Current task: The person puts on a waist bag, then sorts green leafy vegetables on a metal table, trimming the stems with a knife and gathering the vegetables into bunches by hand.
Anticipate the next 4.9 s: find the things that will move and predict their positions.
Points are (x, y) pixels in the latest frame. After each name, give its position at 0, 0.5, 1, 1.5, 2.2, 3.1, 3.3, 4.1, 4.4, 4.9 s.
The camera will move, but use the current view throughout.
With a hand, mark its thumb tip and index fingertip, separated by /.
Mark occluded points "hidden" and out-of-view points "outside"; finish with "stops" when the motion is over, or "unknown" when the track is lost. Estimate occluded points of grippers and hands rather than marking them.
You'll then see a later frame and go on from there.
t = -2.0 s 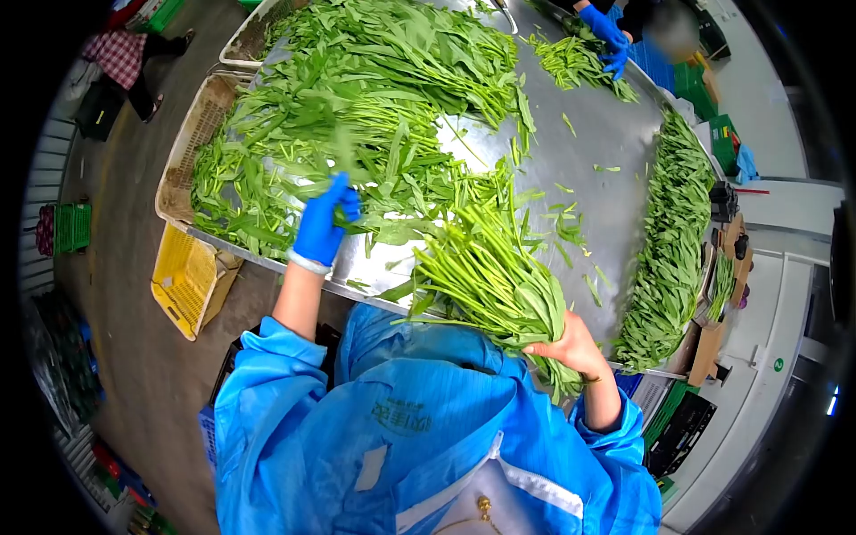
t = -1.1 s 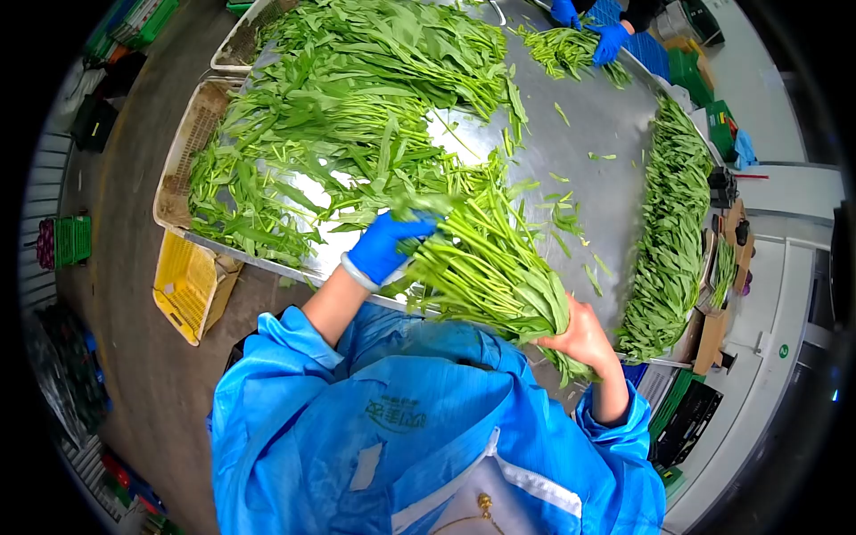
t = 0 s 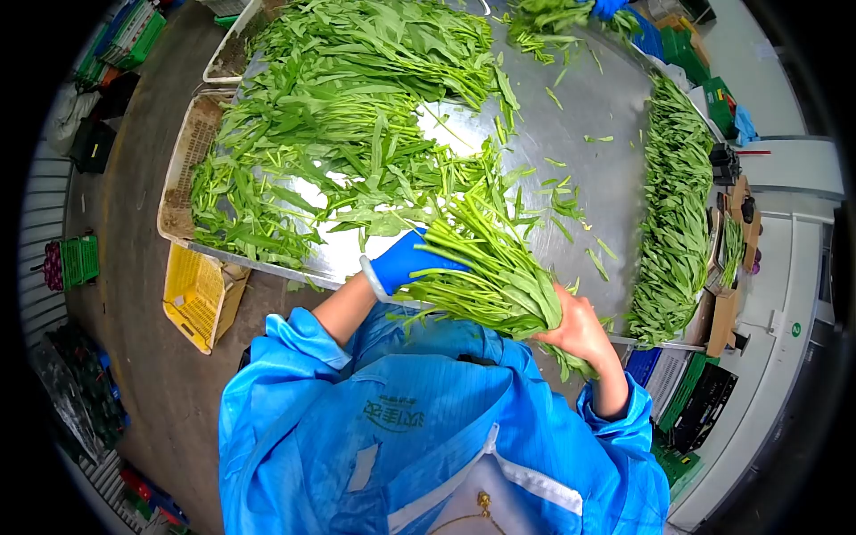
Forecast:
bunch of green leafy vegetables: (498, 274) (503, 276) (518, 277) (502, 260) (525, 251) (573, 237) (540, 226) (437, 211) (434, 220) (455, 244)
left hand: (456, 268)/(468, 255) (448, 276)/(455, 265) (394, 201)/(407, 185) (435, 193)/(438, 196) (349, 161)/(360, 168) (439, 246)/(438, 236) (476, 233)/(503, 224) (449, 208)/(471, 188) (453, 237)/(465, 215) (473, 261)/(483, 241)
right hand: (534, 333)/(540, 290) (538, 337)/(544, 295) (559, 336)/(567, 291) (534, 326)/(543, 274) (548, 316)/(557, 272) (575, 270)/(574, 247) (541, 271)/(546, 244) (507, 241)/(523, 208) (578, 178)/(574, 176) (594, 186)/(591, 170)

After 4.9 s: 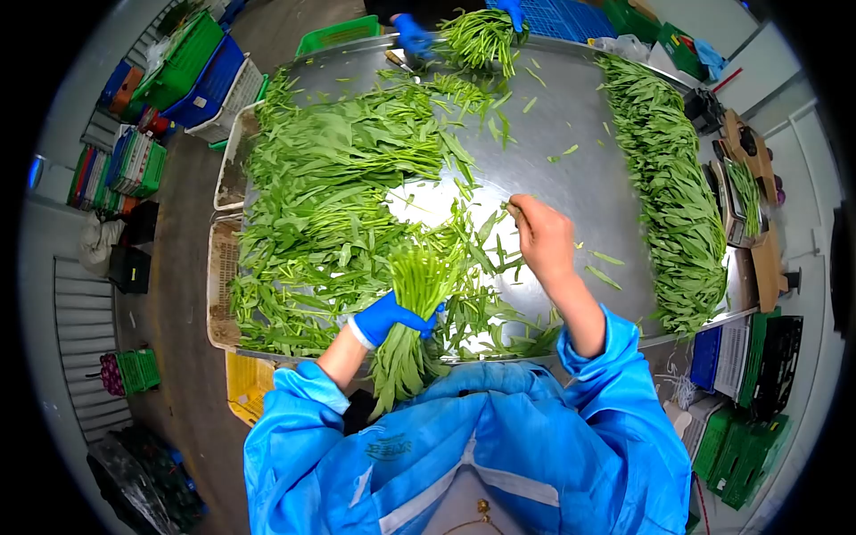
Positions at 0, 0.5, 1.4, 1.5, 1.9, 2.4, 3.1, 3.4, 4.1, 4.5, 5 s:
bunch of green leafy vegetables: (412, 314) (448, 354) (563, 204) (559, 196) (533, 250) (539, 251) (605, 221) (539, 250) (607, 237) (549, 248) (550, 245)
left hand: (428, 325)/(439, 304) (468, 357)/(485, 327) (543, 295)/(546, 289) (542, 281)/(545, 272) (519, 285)/(534, 291) (526, 293)/(531, 292) (535, 262)/(542, 259) (527, 288)/(535, 288) (543, 275)/(543, 270) (532, 290)/(533, 293) (537, 291)/(537, 289)
right hand: (517, 222)/(508, 208) (488, 319)/(477, 311) (567, 276)/(563, 268) (563, 283)/(555, 269) (551, 301)/(542, 301) (550, 296)/(544, 300) (571, 276)/(573, 272) (542, 298)/(544, 293) (580, 282)/(575, 273) (549, 309)/(543, 296) (549, 297)/(545, 289)

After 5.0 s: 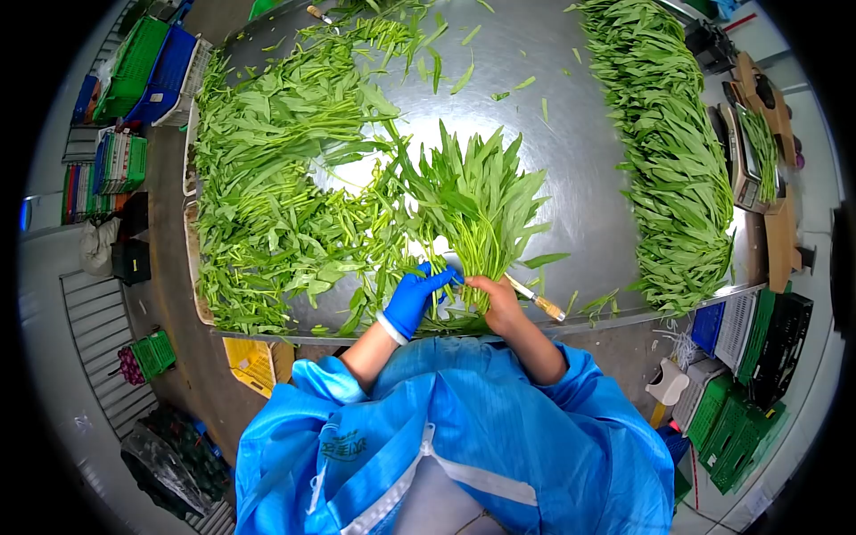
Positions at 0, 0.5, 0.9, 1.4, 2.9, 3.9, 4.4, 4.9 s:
bunch of green leafy vegetables: (471, 214) (499, 210) (476, 216) (482, 216) (479, 197) (486, 197) (509, 194) (467, 218)
left hand: (447, 276)/(453, 271) (395, 275)/(396, 262) (457, 270)/(460, 269) (465, 261)/(466, 260) (449, 266)/(450, 255) (365, 210)/(375, 208) (404, 229)/(414, 220) (459, 266)/(466, 277)
right hand: (469, 279)/(468, 268) (486, 267)/(486, 249) (468, 281)/(470, 262) (475, 282)/(473, 268) (451, 250)/(459, 235) (478, 275)/(482, 260) (508, 245)/(509, 235) (457, 299)/(458, 283)

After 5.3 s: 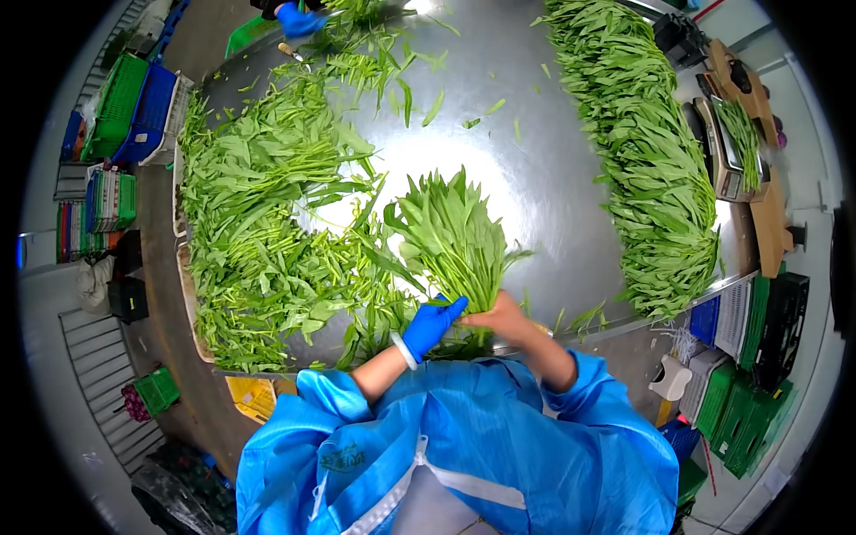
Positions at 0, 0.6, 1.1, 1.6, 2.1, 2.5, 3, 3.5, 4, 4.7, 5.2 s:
bunch of green leafy vegetables: (455, 243) (532, 191) stops
bunch of green leafy vegetables: hidden hidden hidden (253, 175) (253, 175) (253, 175) (245, 165) (271, 180) (269, 166) (272, 172) (196, 157)
curved knife with wooden handle: (539, 328) (539, 328) (512, 320) (493, 303) (523, 321) stops
left hand: (465, 306)/(467, 302) (451, 274)/(450, 243) (417, 275)/(400, 235) (288, 360)/(288, 340) (200, 284)/(200, 285) (290, 182)/(286, 154) (259, 160)/(260, 144) (305, 187)/(303, 155) (299, 169)/(304, 132) (303, 181)/(308, 147) (168, 150)/(168, 129)
right hand: (463, 323)/(459, 300) (600, 215)/(591, 198) (529, 328)/(537, 318) (506, 324)/(511, 310) (321, 288)/(314, 265) (320, 314)/(307, 293) (325, 308)/(311, 288) (324, 305)/(315, 288) (325, 304)/(316, 286) (323, 304)/(316, 287) (306, 299)/(300, 273)

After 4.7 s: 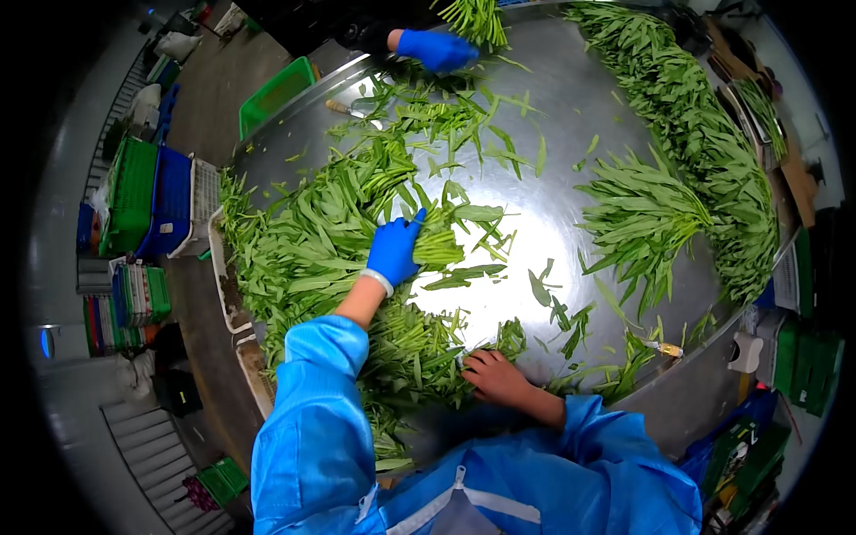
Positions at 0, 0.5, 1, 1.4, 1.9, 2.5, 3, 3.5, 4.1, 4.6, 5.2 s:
bunch of green leafy vegetables: (361, 251) (275, 245) (356, 380) (424, 401) (453, 401) (406, 407) (460, 426) (465, 424) (474, 445) (480, 446) (428, 420)
curved knife with wooden handle: (658, 346) (658, 346) (658, 346) (658, 346) (658, 346) (660, 343) (509, 422) (490, 446) (486, 430) (549, 409) (601, 385)
left hand: (419, 257)/(420, 217) (250, 239)/(239, 208) (325, 428)/(317, 383) (405, 445)/(410, 394) (396, 457)/(393, 397) (305, 496)/(303, 418) (445, 440)/(475, 408) (444, 418)/(460, 397) (476, 450)/(475, 421) (471, 442)/(480, 427) (383, 476)/(354, 435)
right hand: (478, 390)/(468, 374) (476, 393)/(466, 367) (503, 402)/(485, 405) (429, 479)/(434, 432) (492, 516)/(479, 489) (670, 352)/(675, 343) (524, 455)/(518, 436) (539, 439)/(518, 437) (505, 433)/(508, 425) (515, 427)/(518, 416) (614, 375)/(607, 358)

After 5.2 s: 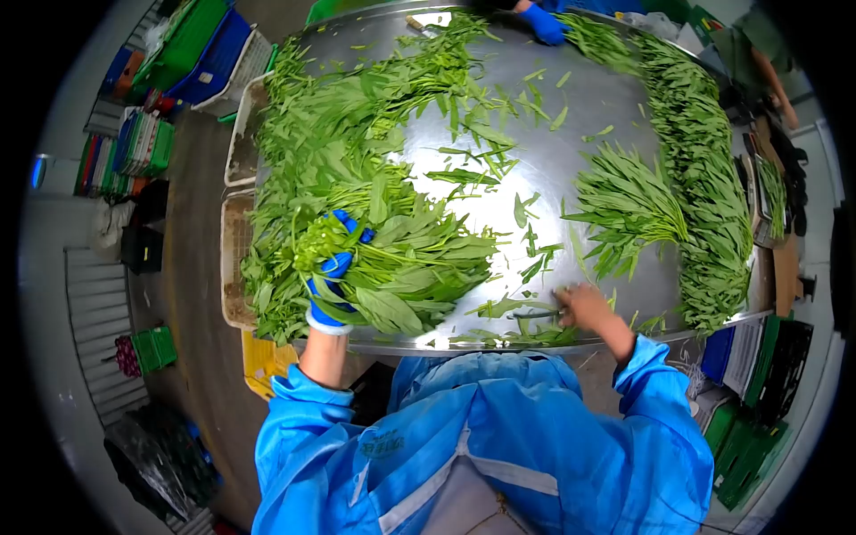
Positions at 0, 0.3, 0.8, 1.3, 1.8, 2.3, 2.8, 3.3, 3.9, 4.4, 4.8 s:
bunch of green leafy vegetables: (391, 265) (490, 307) (461, 328) (459, 337) (490, 280) (501, 296) (501, 310) (490, 301) (486, 302) (508, 290) (502, 288)
curved knife with wooden handle: (548, 313) (573, 329) (573, 329) (573, 329) hidden hidden hidden hidden hidden hidden hidden
left hand: (346, 255)/(337, 216) (417, 278)/(433, 232) (411, 272)/(418, 252) (414, 288)/(426, 264) (411, 273)/(427, 261) (380, 249)/(394, 242) (414, 277)/(412, 248) (444, 293)/(452, 273) (449, 287)/(453, 267) (416, 263)/(423, 251) (467, 308)/(471, 268)
right hand: (562, 309)/(560, 291) (558, 207)/(535, 193) (475, 383)/(467, 325) (494, 398)/(482, 333) (539, 310)/(538, 269) (580, 334)/(554, 285) (577, 336)/(549, 303) (567, 336)/(549, 300) (562, 326)/(531, 280) (564, 339)/(567, 283) (556, 337)/(562, 282)

